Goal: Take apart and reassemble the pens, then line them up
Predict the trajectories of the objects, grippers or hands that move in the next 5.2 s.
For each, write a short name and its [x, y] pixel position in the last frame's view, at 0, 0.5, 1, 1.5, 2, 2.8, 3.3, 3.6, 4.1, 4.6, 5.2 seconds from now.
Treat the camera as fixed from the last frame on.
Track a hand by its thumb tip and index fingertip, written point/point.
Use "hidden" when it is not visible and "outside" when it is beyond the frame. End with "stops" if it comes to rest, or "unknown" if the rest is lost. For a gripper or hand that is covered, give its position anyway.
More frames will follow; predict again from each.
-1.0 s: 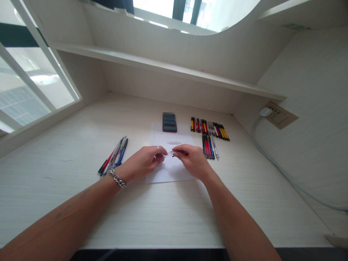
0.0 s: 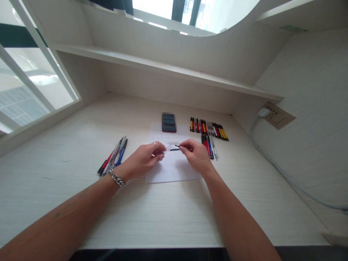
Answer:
clear click pen with clip: [168, 148] [165, 155] [168, 152] [167, 149] [164, 145] [163, 146] [163, 154] [164, 154] [159, 150] stops
short black pen plunger: [177, 146] [171, 153] hidden hidden hidden hidden hidden hidden hidden hidden hidden
black ink refill: [175, 150] [175, 150] [175, 151] [175, 151] [182, 144] [181, 146] [170, 154] [170, 153] [170, 146] stops
small metal spring: [174, 149] [174, 149] [174, 149] [174, 149] [174, 149] [174, 149] [174, 149] [175, 149] [175, 149] [183, 142] [180, 144]
left hand: [163, 156]/[166, 153] [162, 157]/[167, 156] [164, 157]/[168, 156] [164, 156]/[166, 153] [160, 152]/[161, 150] [158, 151]/[161, 149] [161, 155]/[166, 154] [161, 155]/[166, 155] [158, 151]/[161, 151] stops
right hand: [181, 148]/[179, 148] [176, 153]/[172, 151] [176, 149]/[174, 147] [180, 150]/[178, 152] [185, 145]/[181, 144] [185, 148]/[180, 146] [177, 153]/[172, 153] [175, 150]/[173, 148] [177, 150]/[175, 148] [186, 143]/[184, 143] [185, 145]/[180, 145]

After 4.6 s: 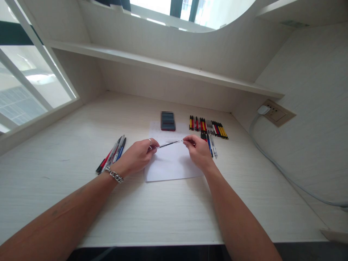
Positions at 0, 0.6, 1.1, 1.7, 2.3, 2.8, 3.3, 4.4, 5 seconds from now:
clear lower pen barrel: [172, 140] [172, 140] [172, 140] [173, 142] [175, 142] [186, 136] [186, 139] [185, 140] [183, 142]
right hand: [185, 142]/[183, 141] [184, 143]/[179, 143] [179, 145]/[176, 137] [175, 145]/[171, 143] [177, 145]/[175, 144] [190, 138]/[188, 137] [192, 137]/[189, 140] [192, 138]/[189, 140] [189, 140]/[187, 141]

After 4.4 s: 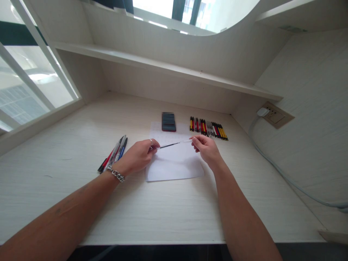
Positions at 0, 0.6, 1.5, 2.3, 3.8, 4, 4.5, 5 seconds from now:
clear click pen with clip: [157, 148] [157, 148] [168, 149] [169, 149] [170, 153] [166, 154] [204, 141] [203, 142]
clear lower pen barrel: [186, 141] [184, 143] [175, 148] [176, 148] hidden hidden hidden hidden
left hand: [156, 149]/[159, 149] [157, 150]/[160, 149] [159, 152]/[163, 151] [159, 150]/[163, 150] [164, 155]/[168, 148] [168, 158]/[170, 149] [162, 153]/[163, 150] [161, 154]/[163, 151]
right hand: [193, 139]/[190, 141] [190, 140]/[187, 142] [181, 145]/[178, 150] [181, 145]/[180, 151] [172, 156]/[168, 146] [170, 158]/[163, 148] [213, 127]/[199, 140] [212, 128]/[203, 140]

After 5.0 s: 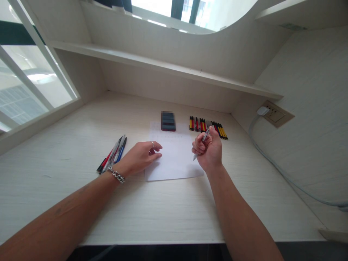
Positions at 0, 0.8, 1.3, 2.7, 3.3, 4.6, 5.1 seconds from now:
clear click pen with clip: [203, 141] [202, 142] [201, 141] [167, 144] [168, 144] [170, 145] [165, 148]
left hand: [161, 154]/[162, 150] [161, 155]/[162, 152] [166, 168]/[168, 161] [158, 170]/[155, 168] [159, 170]/[156, 167] [162, 151]/[162, 153] [160, 152]/[159, 154]
right hand: [212, 127]/[202, 139] [212, 126]/[201, 140] [211, 126]/[199, 138] [161, 143]/[161, 146] [161, 143]/[161, 145] [177, 133]/[173, 142] [175, 137]/[173, 142]

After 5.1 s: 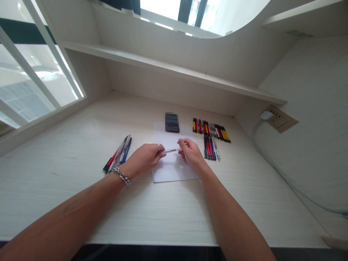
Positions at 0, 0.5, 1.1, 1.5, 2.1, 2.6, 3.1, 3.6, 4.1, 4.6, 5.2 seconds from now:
clear click pen with clip: [171, 150] [169, 152] [221, 151] [219, 150] hidden hidden [221, 151] stops
clear pen with black refill: hidden hidden hidden [113, 165] [114, 166] [107, 149] [172, 151] [178, 148] [178, 153] [176, 154] [173, 153]
left hand: [165, 153]/[164, 155] [166, 152]/[166, 148] [163, 150]/[162, 147] [133, 131]/[130, 133] [124, 147]/[115, 151] [121, 135]/[119, 138] [171, 155]/[170, 149] [165, 153]/[168, 150] [166, 155]/[168, 153] [162, 157]/[164, 150] [169, 154]/[171, 154]
right hand: [180, 139]/[177, 144] [179, 156]/[176, 158] [223, 148]/[223, 148] [218, 147]/[220, 149] [211, 137]/[211, 137] [205, 137]/[205, 138] [178, 148]/[175, 148] [185, 148]/[183, 149] [189, 152]/[186, 151] [191, 151]/[187, 147] [181, 153]/[178, 152]

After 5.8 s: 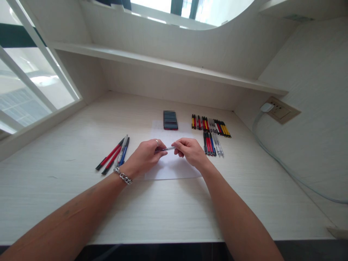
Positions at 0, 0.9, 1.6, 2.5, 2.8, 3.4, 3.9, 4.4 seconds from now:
clear pen with black refill: [169, 149] [169, 151] [167, 148] [168, 150] [167, 148] [164, 147] stops
clear lower pen barrel: hidden hidden [177, 145] [176, 147] [177, 145] [192, 135] [176, 146] [175, 149]
left hand: [167, 152]/[166, 152] [168, 152]/[166, 161] [166, 151]/[166, 154] [165, 153]/[169, 150] [163, 152]/[169, 149] [162, 151]/[165, 150] [161, 148]/[164, 147] [163, 150]/[166, 149]
right hand: [174, 143]/[172, 149] [174, 147]/[171, 150] [175, 147]/[173, 144] [174, 149]/[172, 146] [177, 146]/[175, 143] [192, 133]/[191, 128] [172, 145]/[173, 147] [176, 140]/[176, 140]

